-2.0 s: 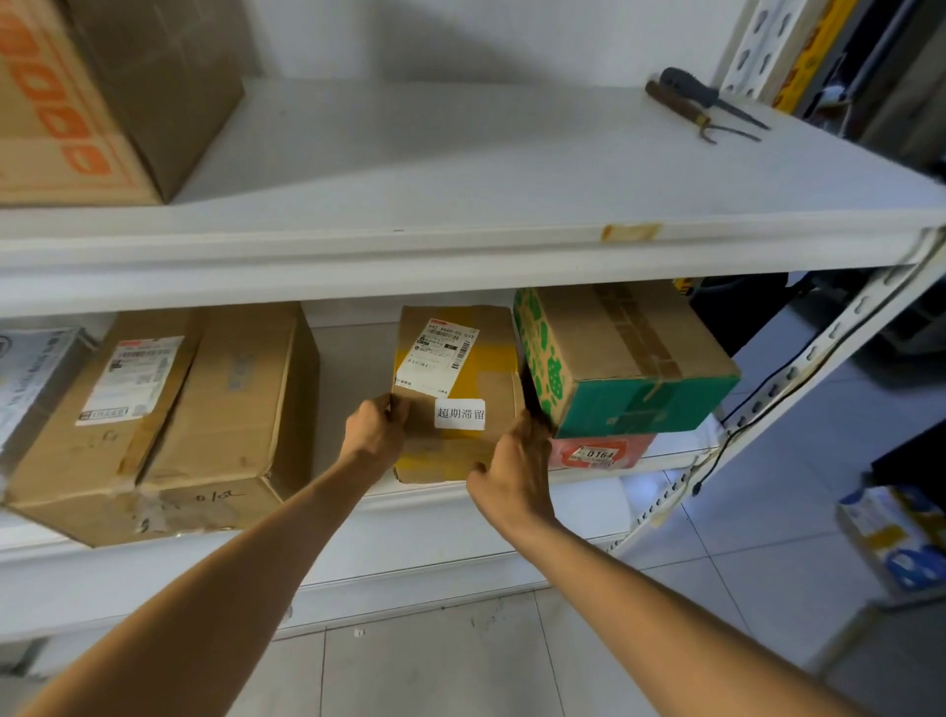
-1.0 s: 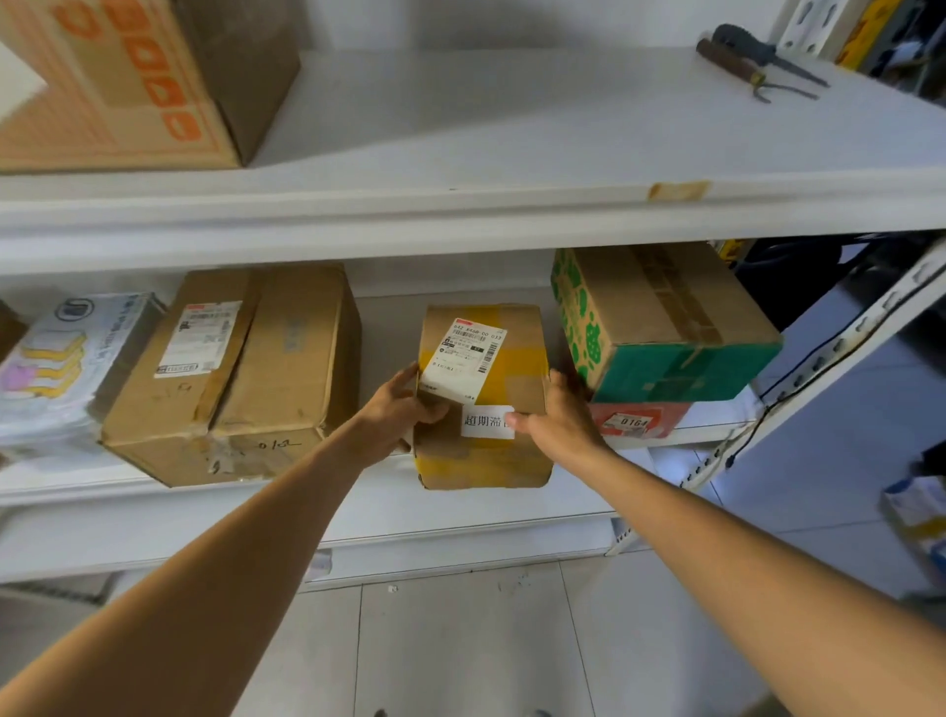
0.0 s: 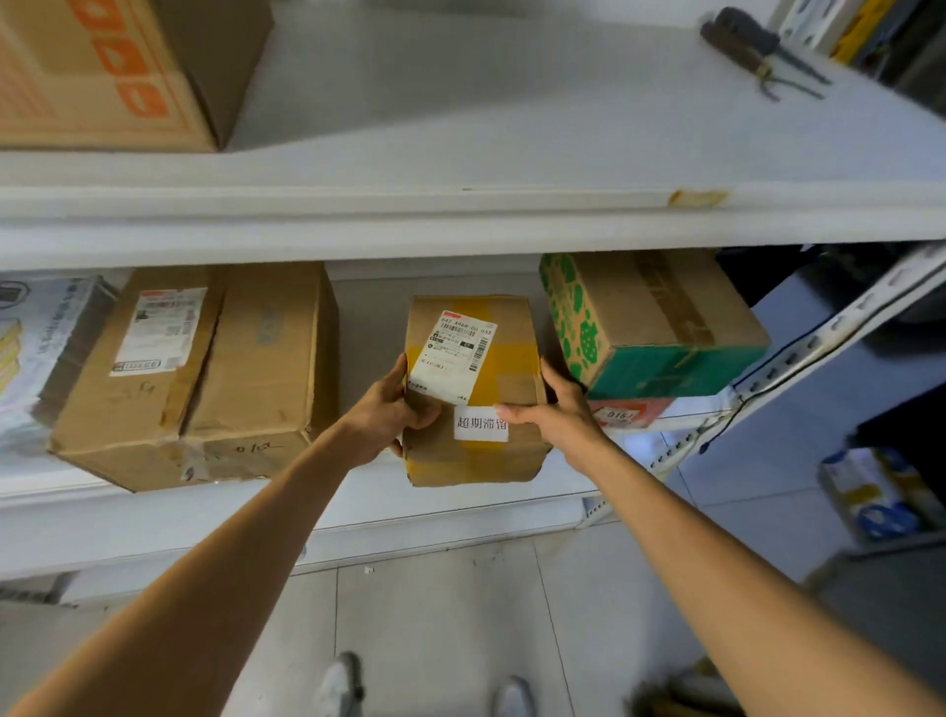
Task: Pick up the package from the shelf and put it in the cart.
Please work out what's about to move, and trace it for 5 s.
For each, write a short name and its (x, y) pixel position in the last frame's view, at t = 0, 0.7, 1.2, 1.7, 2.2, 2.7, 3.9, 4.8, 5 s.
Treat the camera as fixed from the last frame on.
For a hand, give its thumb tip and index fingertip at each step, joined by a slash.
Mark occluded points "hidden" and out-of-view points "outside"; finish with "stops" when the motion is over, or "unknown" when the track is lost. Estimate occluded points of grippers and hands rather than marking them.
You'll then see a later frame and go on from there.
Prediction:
cardboard box with yellow tape: (473, 390) (480, 521) outside hidden hidden hidden outside outside outside
left hand: (438, 414)/(439, 355) (415, 549)/(443, 461) outside unknown
right hand: (490, 412)/(527, 356) (472, 589)/(567, 507) outside unknown

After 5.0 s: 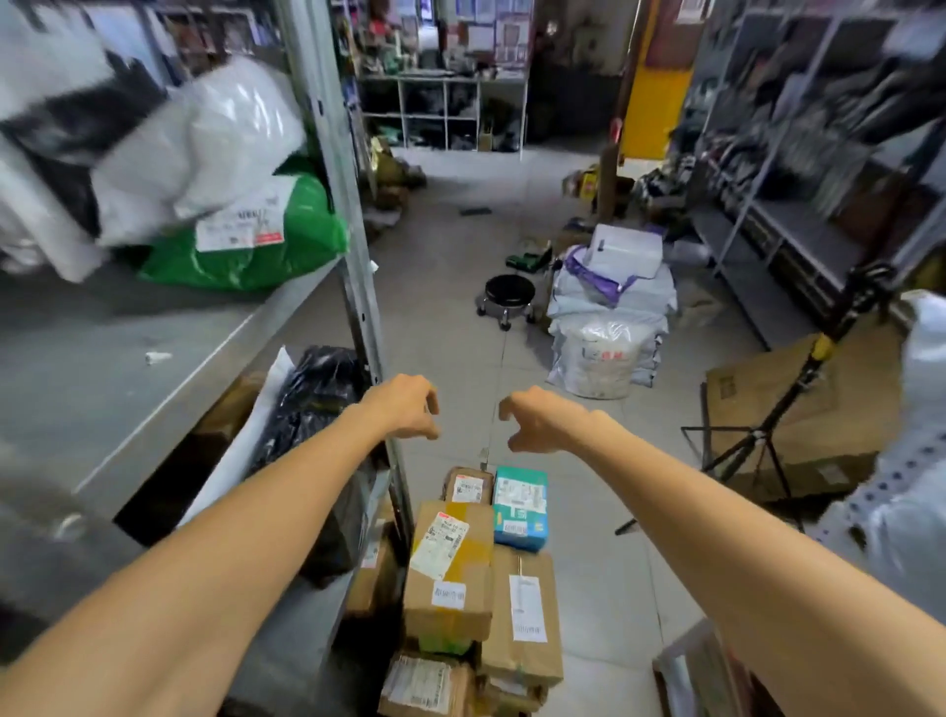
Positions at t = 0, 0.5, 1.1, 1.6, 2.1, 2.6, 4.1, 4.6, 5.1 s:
left hand: (440, 434)/(435, 413) (340, 712)/(309, 685) unknown
right hand: (511, 440)/(506, 414) (432, 628)/(427, 584) unknown

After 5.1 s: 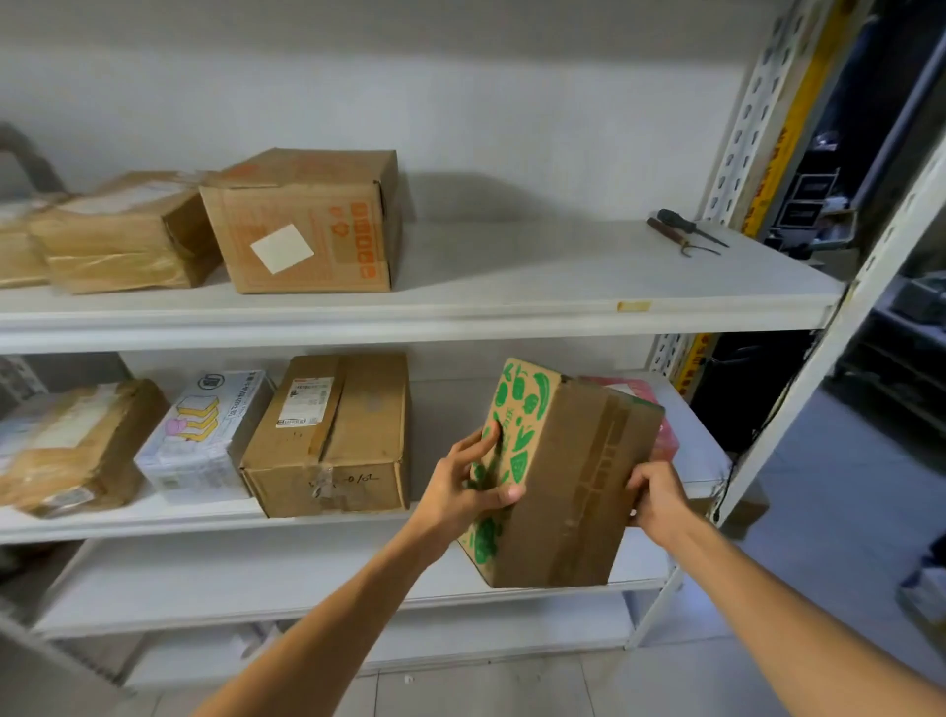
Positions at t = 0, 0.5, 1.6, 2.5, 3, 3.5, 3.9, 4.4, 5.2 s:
green and brown cardboard box: (559, 476) (510, 467) (498, 434) (492, 412) (492, 424) stops
left hand: (526, 498)/(502, 428) (443, 453)/(460, 474) (437, 425)/(457, 442) (467, 439)/(464, 422) (469, 452)/(445, 433) (514, 441)/(502, 405) (585, 466)/(582, 442) (611, 440)/(603, 424) (604, 425)/(607, 398)
right hand: (628, 489)/(641, 479) (577, 456)/(572, 439) (568, 389)/(552, 407) (524, 430)/(542, 413) (523, 450)/(529, 430) (534, 463)/(554, 456) (640, 502)/(647, 482) (670, 437)/(694, 431) (647, 436)/(645, 408)

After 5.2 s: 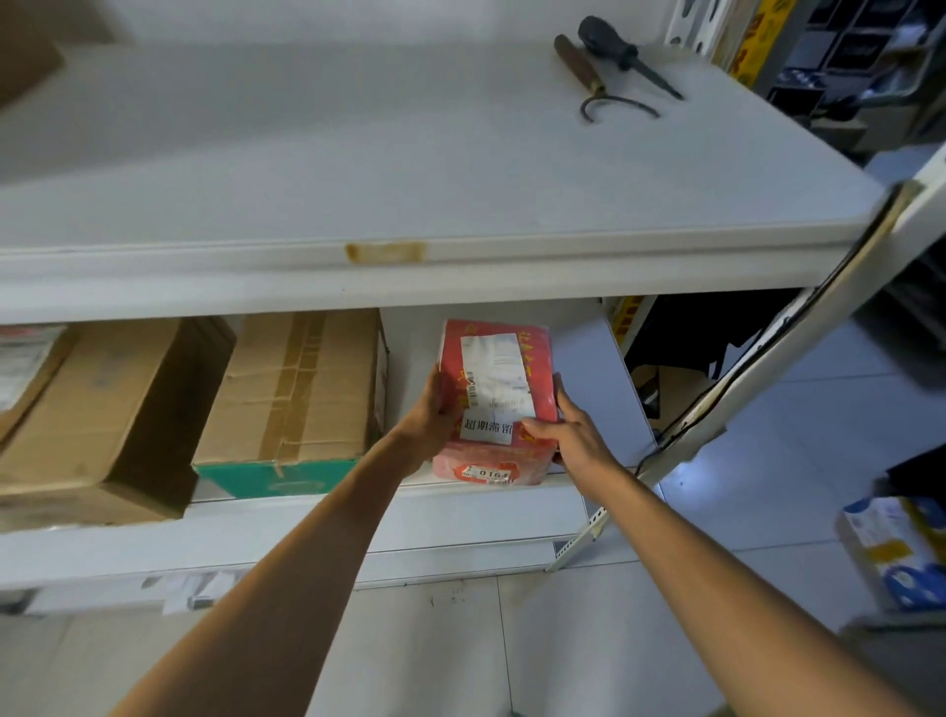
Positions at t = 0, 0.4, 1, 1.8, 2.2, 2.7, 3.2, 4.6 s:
red box with white label: (495, 401) (494, 413) (494, 436) outside hidden hidden hidden hidden
left hand: (456, 408)/(469, 365) (452, 438)/(468, 381) (451, 458)/(468, 404) outside unknown
right hand: (519, 424)/(530, 376) (523, 442)/(525, 393) (520, 473)/(522, 415) unknown

